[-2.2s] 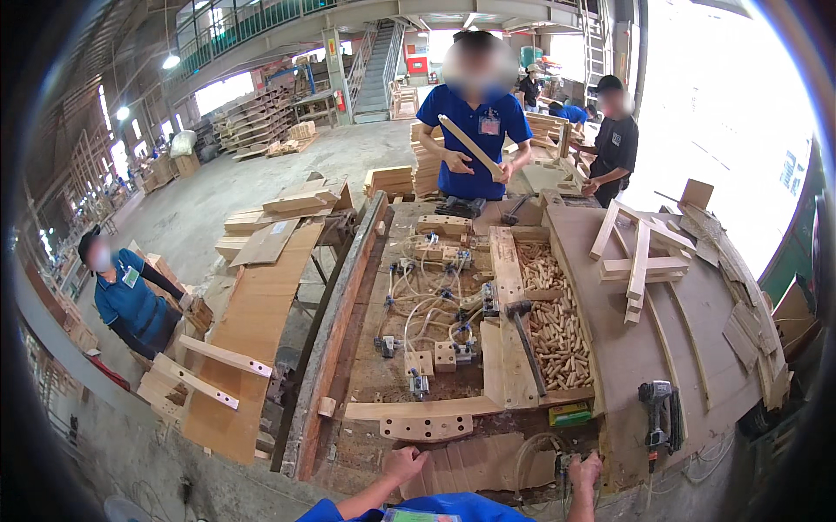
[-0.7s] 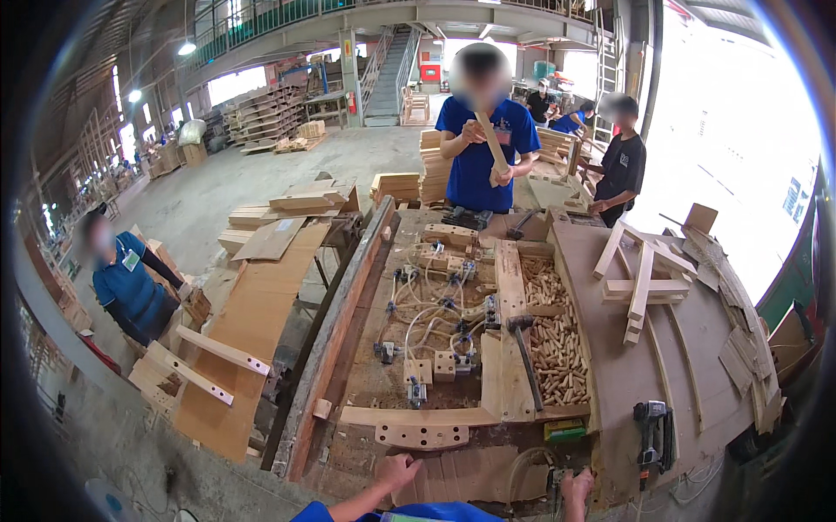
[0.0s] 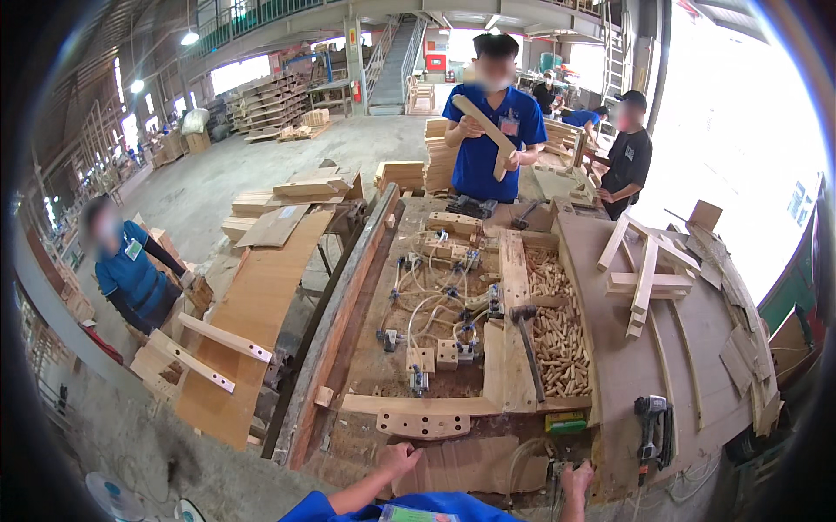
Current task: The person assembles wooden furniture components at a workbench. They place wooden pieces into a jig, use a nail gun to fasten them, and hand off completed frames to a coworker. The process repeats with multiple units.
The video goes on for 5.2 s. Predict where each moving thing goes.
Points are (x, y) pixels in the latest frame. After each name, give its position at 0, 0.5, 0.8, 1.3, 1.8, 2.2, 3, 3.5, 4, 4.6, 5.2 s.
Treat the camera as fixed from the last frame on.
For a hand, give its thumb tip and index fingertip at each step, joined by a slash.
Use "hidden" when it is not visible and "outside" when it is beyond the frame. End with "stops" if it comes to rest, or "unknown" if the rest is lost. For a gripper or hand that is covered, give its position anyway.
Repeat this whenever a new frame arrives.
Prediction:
left hand: (430, 447)/(418, 450) (433, 447)/(422, 450) (432, 447)/(420, 450) (432, 446)/(421, 449) (432, 447)/(421, 450) (432, 447)/(420, 451) (429, 450)/(419, 453) (462, 439)/(461, 421) (466, 440)/(469, 415) stops
right hand: (568, 464)/(586, 459) (572, 465)/(589, 461) (571, 465)/(587, 459) (570, 465)/(588, 460) (573, 467)/(590, 460) (573, 466)/(589, 460) (575, 465)/(588, 461) (583, 462)/(592, 463) stops

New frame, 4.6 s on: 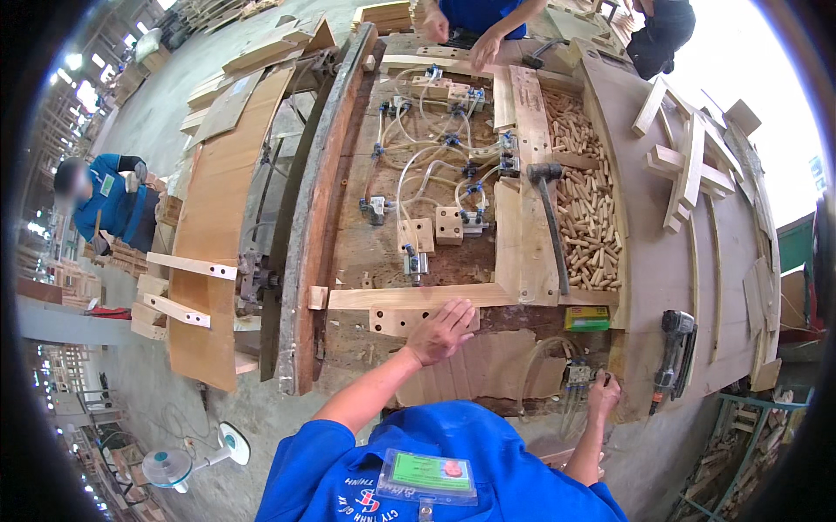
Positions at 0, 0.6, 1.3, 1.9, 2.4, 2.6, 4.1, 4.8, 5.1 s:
black rubber mallet: (553, 218) (553, 218) (553, 218) (556, 205) (549, 238) (550, 185) (538, 168) stops
right hand: (602, 368)/(601, 372) (599, 368)/(601, 371) (576, 303)/(591, 289) (559, 252)/(564, 255) (545, 269)/(546, 282) (546, 244)/(535, 263) (539, 209)/(550, 204) (654, 306)/(671, 301) (659, 349)/(684, 340)

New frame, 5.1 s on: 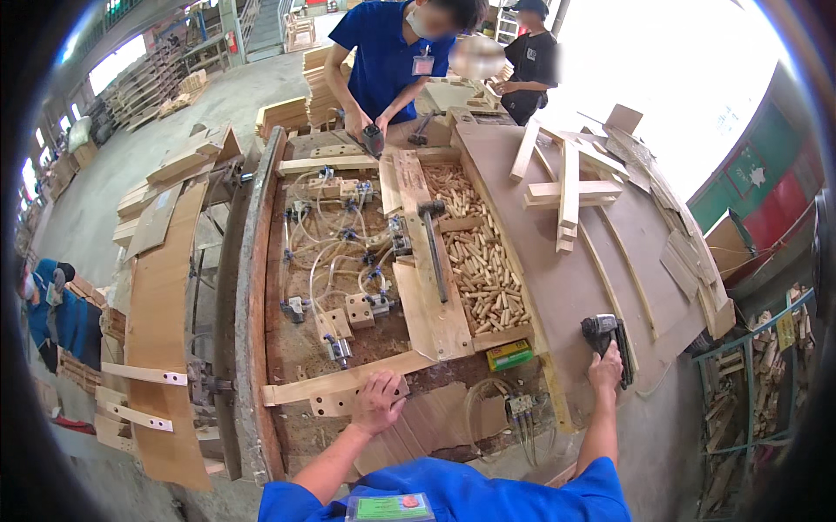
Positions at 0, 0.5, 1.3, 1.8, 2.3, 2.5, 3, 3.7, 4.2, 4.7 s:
pneumatic nail gun: (607, 347) (530, 367) (417, 361) (424, 364) (435, 369) (439, 370) (560, 366) (615, 361) stops
left hand: (405, 402)/(400, 375) (449, 409)/(442, 396) (451, 384)/(443, 377) (451, 384)/(442, 377) (452, 386)/(443, 383) (452, 386)/(443, 383) (377, 360)/(372, 351) (301, 323)/(297, 319) (323, 372)/(319, 377) (327, 367)/(322, 373)
right hand: (594, 355)/(616, 337) (573, 348)/(562, 356) (457, 347)/(443, 360) (453, 349)/(441, 360) (455, 350)/(440, 362) (454, 351)/(441, 364) (568, 354)/(567, 358) (598, 367)/(617, 353) (532, 407)/(545, 394) (531, 406)/(547, 393)

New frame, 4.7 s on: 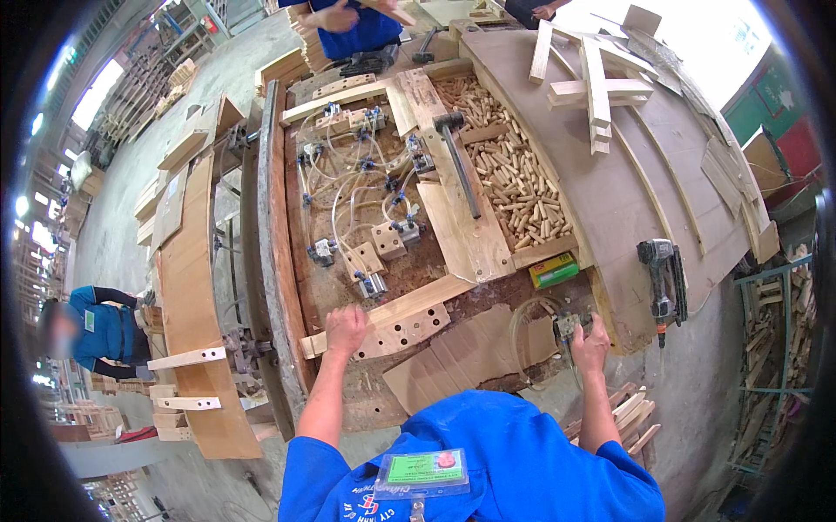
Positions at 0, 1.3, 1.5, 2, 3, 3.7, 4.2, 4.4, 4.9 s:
L-shaped wooden frame: (425, 298) (645, 78) (654, 72) (623, 76) (610, 78) stops
long drilled wooden piece: (187, 359) (187, 359) (187, 359) (187, 359) (187, 359) (187, 360) (337, 386) (407, 384) (415, 385)
short drilled wooden piece: (188, 403) hidden hidden hidden (180, 408) (193, 373) (350, 392) (372, 395) (417, 398)
left hand: (361, 306)/(358, 313) (567, 154)/(566, 159) (467, 194)/(467, 193) (344, 293)/(345, 294) (188, 411)/(184, 400) (196, 370)/(190, 350) (369, 391)/(353, 366) (443, 386)/(423, 363) (449, 379)/(439, 363)
right hand: (579, 326)/(594, 310) (597, 149)/(593, 144) (619, 88)/(611, 95) (589, 72)/(595, 87) (549, 172)/(547, 165) (534, 266)/(533, 259) (541, 233)/(549, 220) (532, 220)/(540, 210) (537, 220)/(540, 211)

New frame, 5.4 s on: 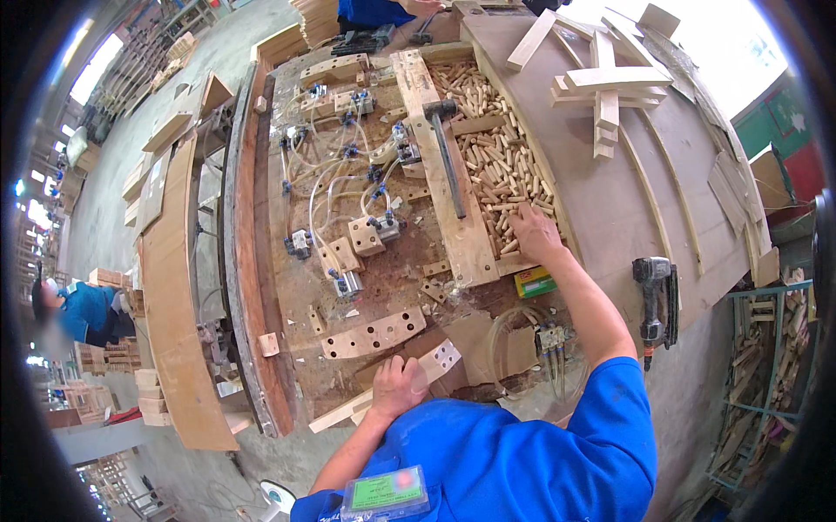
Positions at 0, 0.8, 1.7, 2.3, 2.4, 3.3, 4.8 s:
long drilled wooden piece: (388, 389) (387, 388) (389, 389) (383, 394) (382, 394) (384, 390) (325, 377)
short drilled wooden piece: (388, 402) (387, 403) (381, 405) (375, 411) (375, 410) (374, 408) (427, 254)
small wooden dowels: (519, 219) (514, 215) (464, 340) (438, 350) (437, 348) (449, 353) (295, 296)
left hand: (423, 385)/(414, 366) (424, 383)/(414, 365) (423, 385)/(416, 362) (423, 383)/(417, 362) (424, 383)/(417, 362) (424, 382)/(417, 362) (351, 353)/(314, 308)
right hand: (519, 231)/(512, 219) (515, 216)/(515, 206) (469, 333)/(465, 328) (438, 351)/(443, 348) (439, 350)/(442, 346) (452, 346)/(455, 343) (405, 356)/(410, 272)

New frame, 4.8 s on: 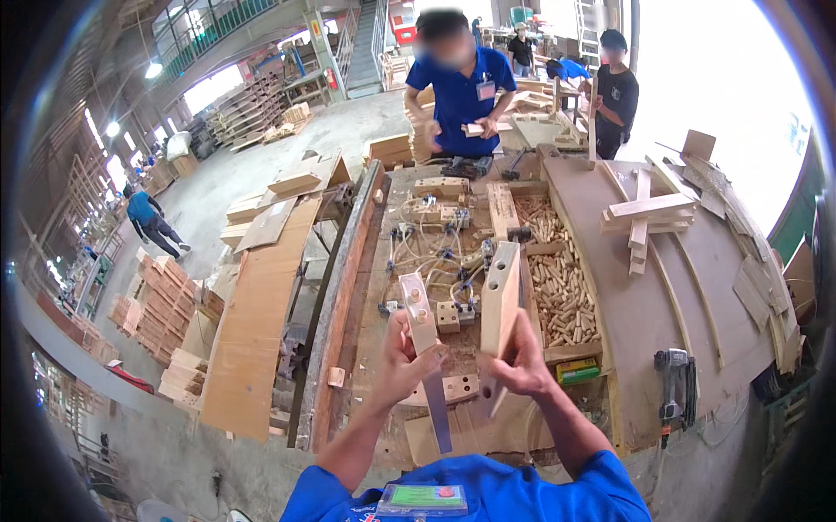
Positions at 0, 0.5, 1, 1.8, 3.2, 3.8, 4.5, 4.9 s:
long drilled wooden piece: (426, 352) (421, 311) (423, 314) (443, 296) (431, 370) (431, 377) stops
short drilled wooden piece: (498, 320) (498, 306) (497, 308) (499, 295) (491, 318) stops
small wooden dowels: (418, 305) (449, 299) (448, 304) hidden hidden hidden hidden hidden
left hand: (442, 352)/(426, 318) (432, 337)/(412, 281) (425, 353)/(402, 288) (444, 341)/(427, 276) (390, 388)/(392, 368) (368, 389)/(383, 373) (373, 391)/(383, 374) (390, 319)/(386, 312)
right hand: (476, 364)/(490, 314) (498, 349)/(513, 294) (505, 348)/(514, 300) (503, 329)/(511, 286) (526, 375)/(532, 358) (517, 347)/(541, 325) (494, 345)/(539, 318) (496, 346)/(539, 318)

